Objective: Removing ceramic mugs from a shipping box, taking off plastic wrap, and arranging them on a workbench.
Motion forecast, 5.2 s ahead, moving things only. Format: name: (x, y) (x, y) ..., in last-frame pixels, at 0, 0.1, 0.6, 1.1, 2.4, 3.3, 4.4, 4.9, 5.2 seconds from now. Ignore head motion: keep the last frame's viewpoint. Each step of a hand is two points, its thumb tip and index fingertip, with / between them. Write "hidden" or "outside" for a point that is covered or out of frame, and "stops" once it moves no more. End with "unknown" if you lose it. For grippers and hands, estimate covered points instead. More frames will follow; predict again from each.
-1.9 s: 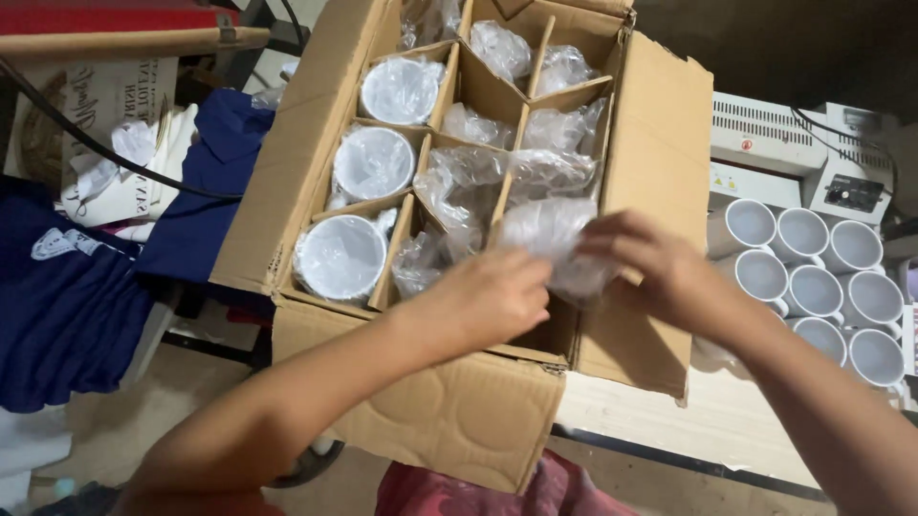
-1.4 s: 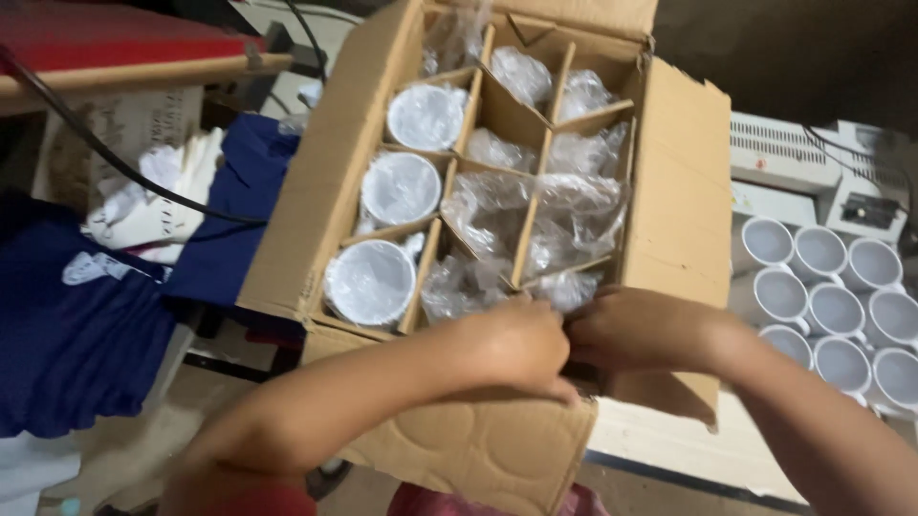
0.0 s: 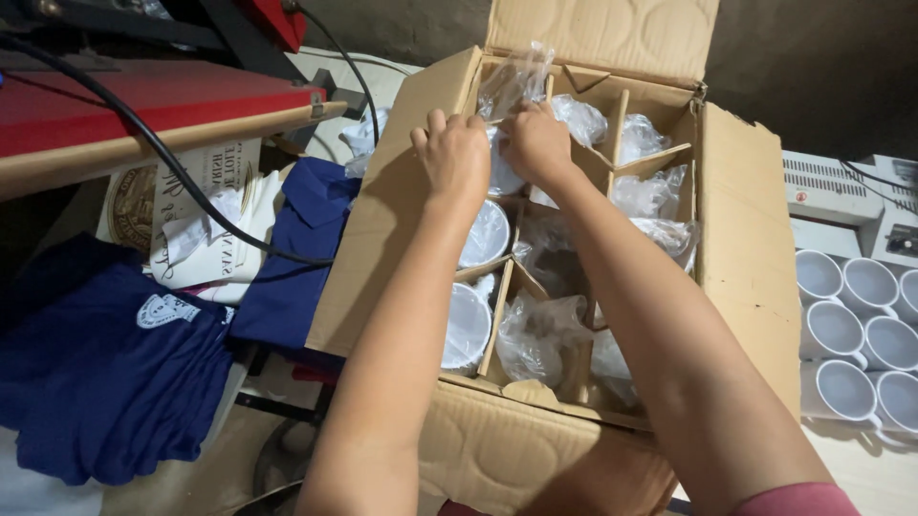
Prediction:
white ceramic mug: (502, 162) (503, 155) (613, 90) (605, 94) (563, 80) (650, 80) (669, 77) (669, 77) (651, 78)
clear plastic bag: (502, 159) (503, 150) (612, 87) (635, 89) (623, 51) (575, 85) (537, 125) (514, 158) (522, 159)
left hand: (475, 133)/(475, 132) (474, 129)/(474, 128) (497, 52)/(555, 69) (486, 86)/(542, 85) (456, 76)/(517, 68) (489, 88)/(483, 30) (525, 124)/(515, 101) (502, 120)/(489, 121) (504, 105)/(488, 127)
right hand: (508, 148)/(511, 136) (513, 134)/(512, 126) (634, 60)/(622, 60) (653, 92)/(642, 80) (664, 111)/(689, 54) (642, 106)/(622, 99) (657, 104)/(632, 96) (658, 112)/(639, 102) (668, 107)/(642, 101)

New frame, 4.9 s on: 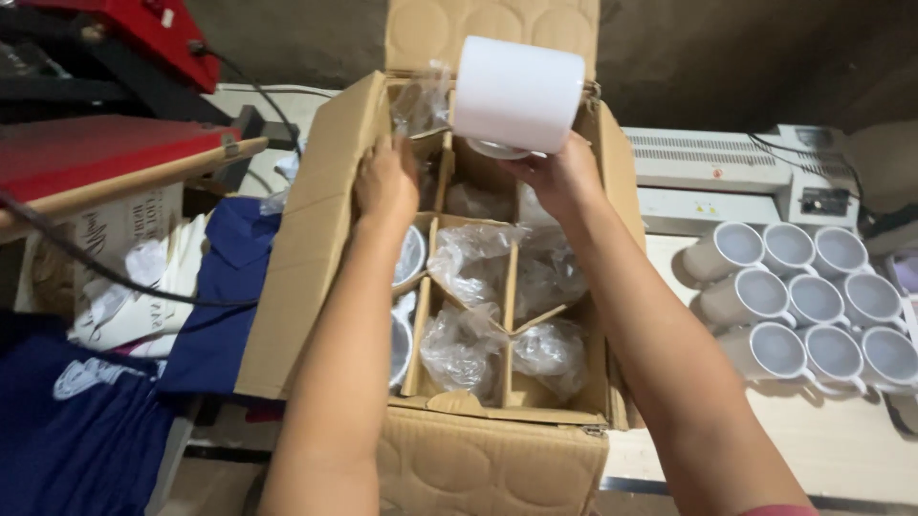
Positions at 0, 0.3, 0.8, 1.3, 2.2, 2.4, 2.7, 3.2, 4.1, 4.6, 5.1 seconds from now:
white ceramic mug: (518, 95) (481, 98) (718, 156) (729, 236) (687, 249) (689, 247) (691, 243) (693, 242) (679, 238) stops
left hand: (403, 146)/(395, 147) (398, 133)/(390, 154) (703, 239)/(774, 130) (704, 255)/(742, 198) (689, 276)/(691, 215) (687, 276)/(693, 215) (683, 272)/(690, 212) (693, 247)/(695, 227) (376, 202)/(380, 198) (398, 183)/(397, 176) (397, 188)/(401, 188)
right hand: (537, 121)/(521, 114) (545, 115)/(523, 112) (768, 173)/(730, 185) (749, 254)/(734, 271) (708, 257)/(714, 266) (705, 259)/(714, 262) (699, 258)/(716, 269) (704, 271)/(708, 270) (429, 221)/(440, 208) (424, 210)/(438, 205) (425, 202)/(438, 200)

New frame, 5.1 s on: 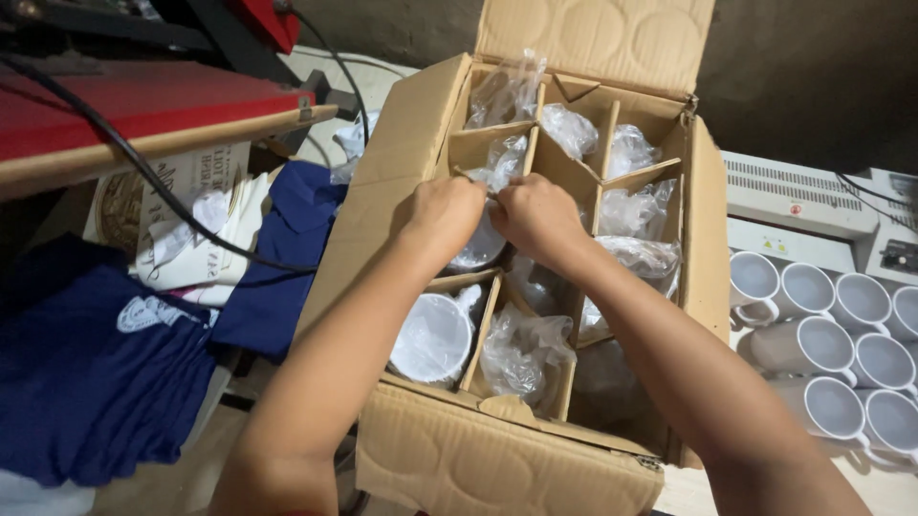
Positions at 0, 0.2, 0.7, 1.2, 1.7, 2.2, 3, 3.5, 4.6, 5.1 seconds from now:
white ceramic mug: (479, 241) (482, 239) (553, 133) (563, 158) (528, 85) (538, 91) (581, 102) (595, 94) (735, 142) outside
clear plastic bag: (479, 241) (482, 239) (548, 133) (555, 151) (552, 90) (541, 113) (528, 122) (497, 243) (470, 254) (470, 254)
left hand: (465, 194)/(468, 195) (477, 192)/(479, 186) (508, 77)/(508, 67) (501, 116)/(549, 113) (462, 91)/(513, 80) (448, 78)/(486, 71) (440, 82)/(453, 52) (503, 246)/(497, 219) (627, 167)/(632, 108) outside
right hand: (495, 214)/(508, 212) (487, 210)/(510, 204) (603, 119)/(583, 119) (580, 131)/(580, 115) (595, 138)/(602, 127) (627, 117)/(603, 121) (620, 116)/(604, 91) (651, 106)/(595, 85) (806, 122)/(720, 106) outside

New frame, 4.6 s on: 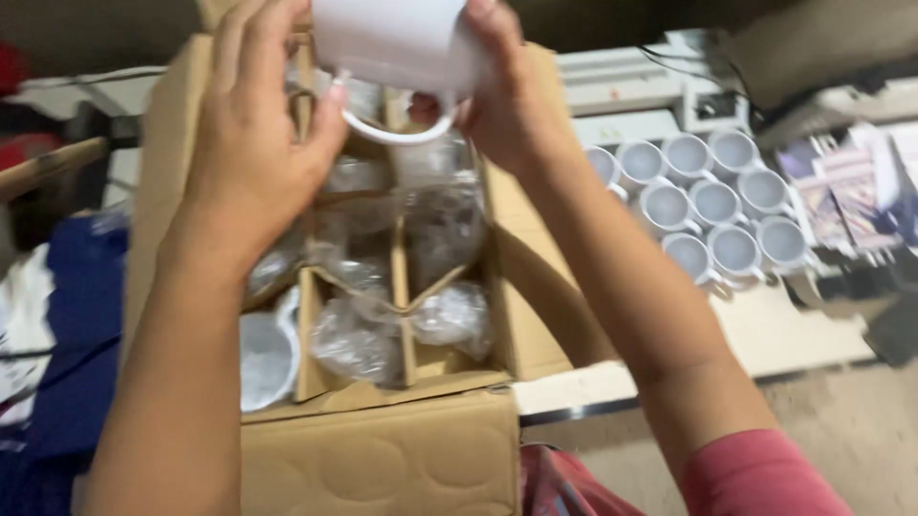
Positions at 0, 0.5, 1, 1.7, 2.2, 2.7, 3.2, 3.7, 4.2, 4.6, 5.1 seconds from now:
white ceramic mug: (399, 43) (700, 117) (641, 189) (602, 218) (599, 220) (597, 219) (618, 228) (586, 218) stops
white ceramic mug: (265, 358) (265, 358) (265, 358) (265, 358) (265, 358) (265, 358) (265, 358) (265, 358) (265, 358) (218, 346) (184, 285)
clear plastic bag: (265, 358) (265, 358) (265, 358) (265, 358) (265, 358) (265, 358) (265, 358) (265, 358) (265, 358) (218, 346) (181, 286)
left hand: (329, 98)/(295, 31) (674, 177)/(699, 55) (618, 222)/(633, 156) (587, 229)/(588, 198) (581, 244)/(583, 210) (578, 246)/(588, 228) (620, 230)/(619, 203) (396, 105)/(393, 70) (247, 197)/(250, 174) (244, 192)/(250, 178) (88, 145)/(158, 137)
right hand: (485, 8)/(432, 12) (676, 172)/(732, 63) (631, 226)/(642, 149) (603, 247)/(606, 183) (604, 248)/(600, 188) (601, 250)/(598, 189) (612, 214)/(602, 176) (452, 165)/(426, 106) (263, 334)/(239, 302) (260, 294)/(221, 287) (233, 219)/(234, 201)

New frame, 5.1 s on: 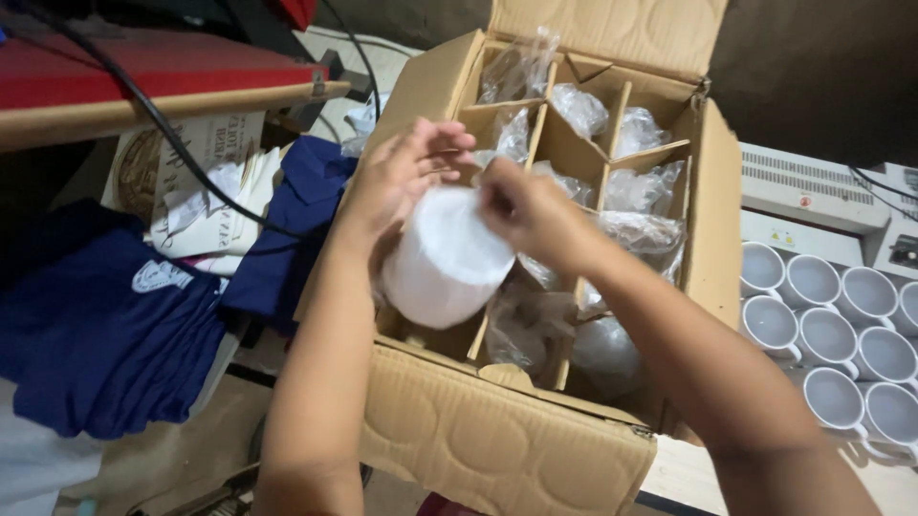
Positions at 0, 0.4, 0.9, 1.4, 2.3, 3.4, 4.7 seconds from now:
white ceramic mug: (449, 255) (555, 82) (565, 97) (543, 97) (520, 72) (567, 81) (560, 95)
clear plastic bag: (446, 255) (556, 78) (573, 92) (561, 93) (539, 66) (558, 96) (517, 93)
left hand: (418, 123)/(456, 129) (484, 51)/(532, 70) (487, 62)/(558, 61) (470, 74)/(534, 58) (437, 76)/(494, 60) (489, 106)/(494, 88) (467, 82)/(487, 72)
right hand: (482, 212)/(491, 198) (619, 82)/(634, 84) (649, 73)/(634, 86) (652, 73)/(631, 67) (612, 96)/(585, 126) (618, 92)/(591, 91) (617, 98)/(614, 68)

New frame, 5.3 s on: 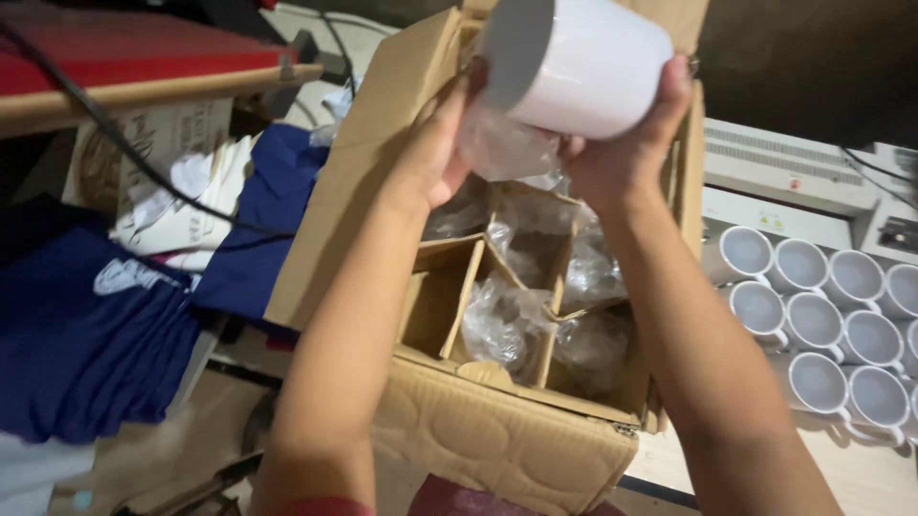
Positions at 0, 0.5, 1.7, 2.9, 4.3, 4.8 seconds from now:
white ceramic mug: (577, 64) (553, 109) (574, 81) outside (750, 360) (725, 357)
clear plastic bag: (509, 146) (457, 159) (428, 293) (428, 293) hidden hidden
left hand: (470, 71)/(498, 62) (448, 91)/(459, 103) (527, 101)/(494, 39) (896, 259)/(854, 250) (705, 344)/(695, 346) (707, 335)/(697, 333)
right hand: (692, 64)/(600, 39) (678, 94)/(586, 56) (680, 81)/(591, 55) (830, 320)/outside (729, 368)/(817, 359) (796, 377)/(849, 373)

